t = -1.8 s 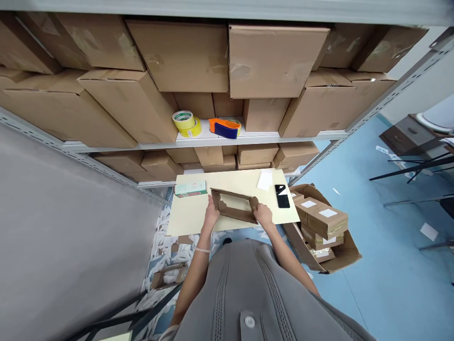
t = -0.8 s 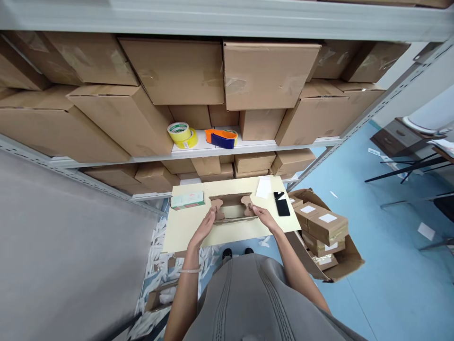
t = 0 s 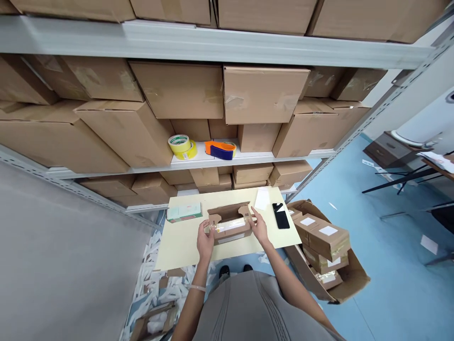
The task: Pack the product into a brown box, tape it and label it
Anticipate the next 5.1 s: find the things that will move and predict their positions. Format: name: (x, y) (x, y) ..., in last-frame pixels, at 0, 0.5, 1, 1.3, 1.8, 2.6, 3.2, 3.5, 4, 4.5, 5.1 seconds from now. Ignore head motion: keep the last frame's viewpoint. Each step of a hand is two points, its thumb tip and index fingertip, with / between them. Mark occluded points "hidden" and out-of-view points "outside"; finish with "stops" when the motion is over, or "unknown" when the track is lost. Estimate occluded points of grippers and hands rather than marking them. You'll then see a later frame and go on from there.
orange and blue tape dispenser: (221, 150) (221, 150) (221, 150) (221, 150) (215, 148) (248, 214) (240, 217) (239, 219) (241, 220) (229, 218) (221, 219)
left hand: (213, 227)/(208, 220) (212, 226)/(216, 210) (236, 234)/(233, 218) (232, 234)/(232, 216) (230, 237)/(231, 218) (231, 238)/(232, 218) (227, 217)/(229, 218) (229, 220)/(229, 219) (226, 215)/(229, 220) (210, 215)/(208, 220) (208, 222)/(207, 224)
right hand: (251, 219)/(252, 207) (252, 221)/(249, 203) (252, 226)/(246, 216) (242, 194)/(239, 182) (219, 151)/(219, 146) (253, 198)/(260, 209) (248, 203)/(253, 216) (248, 205)/(253, 217) (249, 206)/(255, 218) (236, 205)/(241, 219) (227, 207)/(233, 217)

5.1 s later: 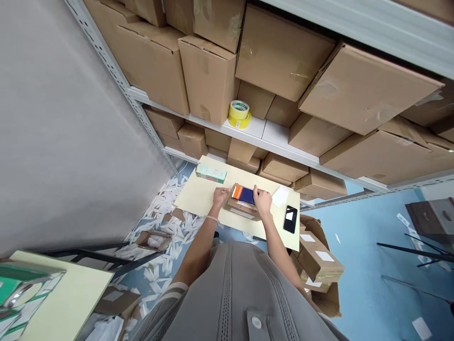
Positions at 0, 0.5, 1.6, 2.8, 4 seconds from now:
left hand: (230, 191)/(229, 192) (230, 189)/(229, 187) (237, 197)/(242, 189) (237, 219)/(239, 207) (227, 209)/(226, 190)

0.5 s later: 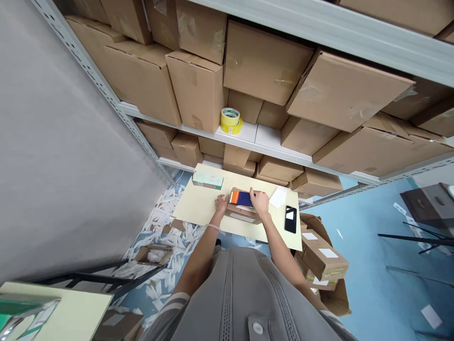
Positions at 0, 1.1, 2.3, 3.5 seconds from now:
left hand: (228, 194)/(227, 193) (236, 202)/(240, 194) (238, 224)/(239, 212) (227, 215)/(225, 196)

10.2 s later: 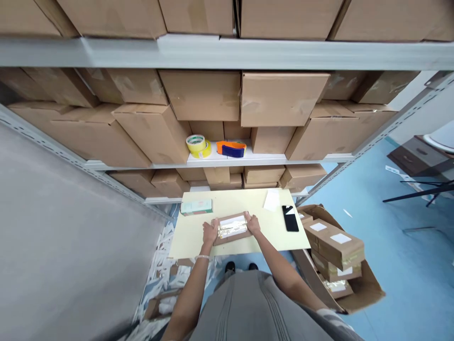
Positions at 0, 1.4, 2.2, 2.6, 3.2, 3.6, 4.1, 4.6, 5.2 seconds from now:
small brown cardboard box: (232, 227) (243, 226) (242, 219) stops
left hand: (217, 217)/(213, 220) (224, 221)/(216, 219) (236, 233)/(228, 223) (232, 237)/(220, 221) (236, 238)/(224, 216) (234, 234)/(219, 217) (233, 231)/(219, 216) (236, 229)/(220, 216) (227, 235)/(219, 223)

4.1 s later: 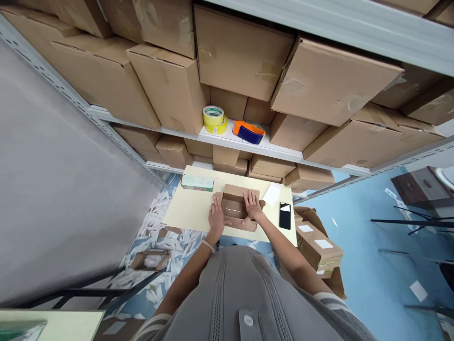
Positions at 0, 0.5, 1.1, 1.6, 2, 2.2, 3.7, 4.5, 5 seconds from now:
small brown cardboard box: (237, 207) (237, 207) (240, 207) (242, 207) (242, 207) (242, 207) (242, 207) (188, 231) outside
left hand: (229, 216)/(220, 198) (233, 215)/(220, 198) (225, 219)/(219, 205) (198, 242)/(195, 233) outside outside (225, 255)/(218, 237) (172, 274)/(158, 260) unknown
right hand: (241, 224)/(245, 194) (241, 221)/(244, 196) (250, 214)/(251, 204) (235, 222)/(241, 228) (208, 262)/(204, 251) (183, 288)/(176, 274) (262, 219)/(268, 209) (209, 226)/(212, 218) outside

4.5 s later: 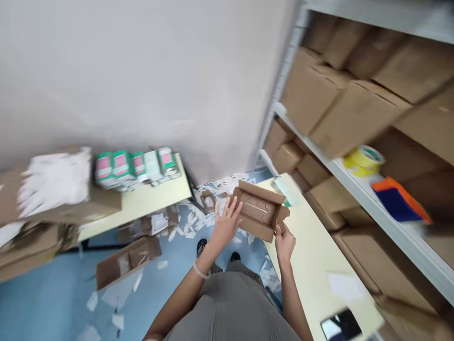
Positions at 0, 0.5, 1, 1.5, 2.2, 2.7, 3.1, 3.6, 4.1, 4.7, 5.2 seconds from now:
small brown cardboard box: (258, 210) (163, 201) (151, 190) (152, 187) (140, 185) (140, 186) (142, 188) (146, 187) (140, 189) (137, 190) (142, 190)
handful of white paper strips: hidden hidden hidden (13, 209) (115, 171) (117, 178) (129, 190) (132, 188) (129, 191) stops
handful of white paper strips: hidden hidden hidden hidden hidden hidden hidden hidden (20, 180) (113, 178) (139, 186)
left hand: (239, 220)/(242, 204) (89, 204)/(83, 193) (74, 185)/(61, 181) (26, 193)/(26, 191) (111, 174)/(116, 174) (114, 181)/(118, 177) (66, 178)/(67, 173) (65, 195)/(69, 192) (26, 179)/(32, 178) (112, 179)/(118, 176) (70, 169)/(73, 166)
right hand: (278, 224)/(279, 222) (177, 194)/(189, 196) (157, 183)/(175, 186) (159, 179)/(175, 182) (154, 179)/(165, 180) (153, 180)/(164, 180) (151, 181)/(167, 183) (153, 182)/(169, 184) (149, 182)/(165, 184) (149, 183)/(162, 185) (151, 183)/(168, 185)

